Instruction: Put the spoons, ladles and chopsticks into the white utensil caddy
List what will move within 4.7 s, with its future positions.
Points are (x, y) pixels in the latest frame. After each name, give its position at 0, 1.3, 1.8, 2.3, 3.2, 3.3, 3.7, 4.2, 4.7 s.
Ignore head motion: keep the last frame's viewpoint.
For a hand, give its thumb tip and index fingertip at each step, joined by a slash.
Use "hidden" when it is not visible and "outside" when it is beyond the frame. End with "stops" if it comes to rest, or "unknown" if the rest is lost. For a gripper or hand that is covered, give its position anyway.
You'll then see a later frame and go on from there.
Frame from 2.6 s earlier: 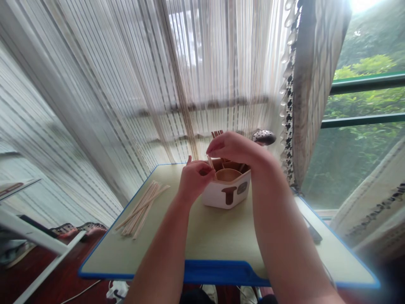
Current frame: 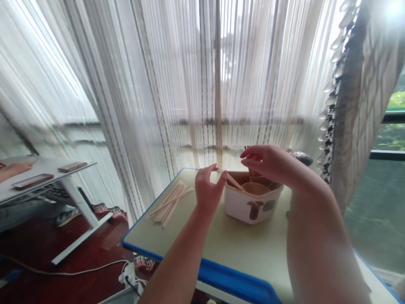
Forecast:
wrapped pale wooden chopsticks: (171, 202) (171, 202) (171, 202) (175, 199) (200, 196) (200, 194) (203, 192) (197, 194) (227, 149)
left hand: (227, 171)/(222, 165) (198, 190)/(194, 186) (164, 209)/(164, 208) (163, 209)/(166, 204) (182, 214)/(185, 209) (183, 214)/(186, 209) (189, 216)/(192, 213) (191, 215)/(193, 217) (232, 180)/(232, 181)
right hand: (244, 160)/(242, 158) (231, 164)/(230, 162) (190, 214)/(186, 207) (199, 209)/(197, 200) (202, 197)/(202, 195) (199, 199)/(200, 197) (197, 200)/(196, 198) (197, 200)/(194, 199) (230, 146)/(226, 144)

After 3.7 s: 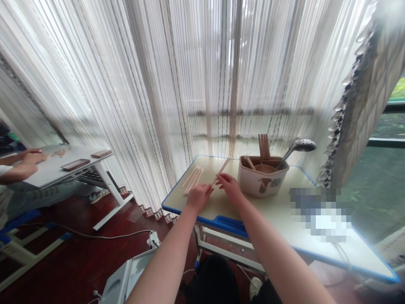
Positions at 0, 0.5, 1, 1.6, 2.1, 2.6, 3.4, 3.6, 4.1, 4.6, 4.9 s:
wrapped pale wooden chopsticks: (220, 172) (217, 173) (248, 134) (265, 140) (266, 157) (260, 161) (254, 162) (254, 162) (254, 161) (252, 160) (250, 159)
left hand: (211, 189)/(212, 188) (213, 188)/(213, 190) (249, 160)/(248, 161) (251, 147)/(246, 144) (253, 157)/(252, 155) (250, 157)/(252, 161) (253, 157)/(252, 157) stops
right hand: (219, 176)/(216, 176) (220, 175)/(216, 175) (251, 132)/(247, 132) (265, 133)/(262, 133) (265, 153)/(262, 154) (264, 160)/(260, 161) (261, 163)/(257, 164) (261, 163)/(258, 163) (262, 163)/(258, 164) (256, 163)/(256, 164) (254, 162)/(255, 163)

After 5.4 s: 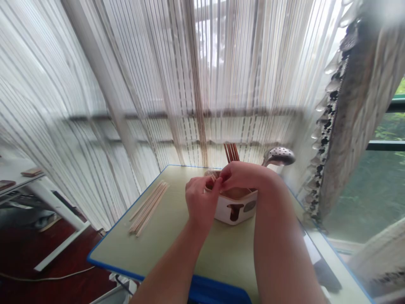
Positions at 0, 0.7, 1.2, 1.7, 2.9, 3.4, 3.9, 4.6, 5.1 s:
wrapped pale wooden chopsticks: hidden hidden hidden hidden (144, 214) (160, 205) (160, 205) (157, 204) (186, 166)
left hand: (219, 179)/(215, 182) (164, 189)/(160, 186) (139, 228)/(136, 221) (130, 230)/(136, 225) (126, 228)/(131, 224) (140, 230)/(143, 226) (151, 232)/(155, 228) (160, 229)/(161, 227) (196, 202)/(198, 201)
right hand: (223, 189)/(223, 188) (226, 160)/(229, 160) (140, 208)/(142, 196) (164, 211)/(166, 204) (161, 212)/(162, 211) (160, 205)/(163, 199) (157, 206)/(162, 201) (151, 212)/(153, 206) (182, 181)/(182, 175)

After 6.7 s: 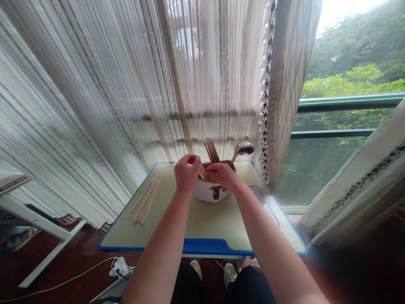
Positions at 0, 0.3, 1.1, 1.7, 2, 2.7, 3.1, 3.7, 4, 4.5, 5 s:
wrapped pale wooden chopsticks: hidden hidden hidden hidden hidden (137, 197) (138, 195) (148, 171) (164, 153) (192, 155) (191, 156)
left hand: (199, 157)/(198, 159) (200, 160)/(200, 162) (200, 171)/(198, 162) (145, 200)/(144, 195) (130, 208)/(128, 201) (130, 206)/(132, 206) (129, 205)/(131, 205) (145, 196)/(148, 190) (169, 176)/(171, 173) (192, 166)/(192, 164) (192, 163)/(193, 162)
right hand: (207, 173)/(204, 173) (206, 172)/(203, 172) (206, 172)/(205, 173) (172, 186)/(170, 179) (152, 204)/(147, 199) (147, 202)/(145, 201) (149, 200)/(147, 198) (143, 175)/(143, 176) (159, 156)/(157, 156) (187, 142)/(186, 143) (187, 145)/(186, 142)

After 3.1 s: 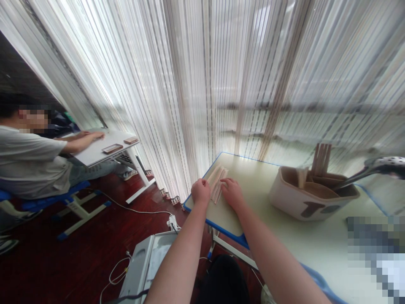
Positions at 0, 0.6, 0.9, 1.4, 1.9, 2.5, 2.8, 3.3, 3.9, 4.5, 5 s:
wrapped pale wooden chopsticks: (213, 176) (243, 158) (273, 144) (295, 153) (290, 155) (288, 155) (288, 158) (285, 164) (289, 163) (285, 166) (282, 168)
left hand: (206, 182)/(207, 182) (235, 181)/(236, 176) (270, 171)/(270, 168) (291, 167)/(290, 164) (292, 164)/(290, 163) (294, 165)/(290, 165) (291, 166)/(286, 163) (288, 164)/(284, 163) (288, 163)/(283, 162) (249, 170)/(241, 165) (214, 183)/(211, 185)
right hand: (223, 184)/(220, 181) (250, 162)/(245, 162) (287, 147)/(279, 146) (313, 137)/(306, 138) (302, 141)/(297, 136) (301, 142)/(295, 139) (302, 144)/(295, 144) (301, 152)/(290, 154) (314, 151)/(301, 150) (299, 154)/(290, 145) (228, 185)/(224, 179)

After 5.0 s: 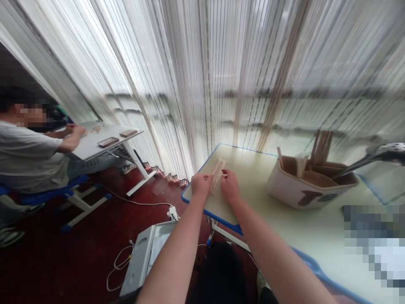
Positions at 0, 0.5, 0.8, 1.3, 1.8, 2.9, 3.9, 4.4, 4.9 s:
wrapped pale wooden chopsticks: hidden hidden hidden (221, 177) (221, 176) (246, 153) (296, 145) (291, 143) (285, 148)
left hand: (212, 175)/(209, 177) (210, 177)/(210, 177) (209, 176)/(209, 177) (208, 175)/(209, 177) (210, 173)/(211, 173) (244, 170)/(243, 169) (291, 158)/(289, 154) (286, 159)/(285, 158) (284, 158)/(281, 159)
right hand: (225, 176)/(222, 170) (219, 180)/(215, 179) (222, 179)/(219, 177) (224, 179)/(221, 176) (224, 176)/(222, 173) (252, 148)/(247, 146) (306, 129)/(301, 129) (297, 127)/(292, 124) (288, 136)/(283, 134)

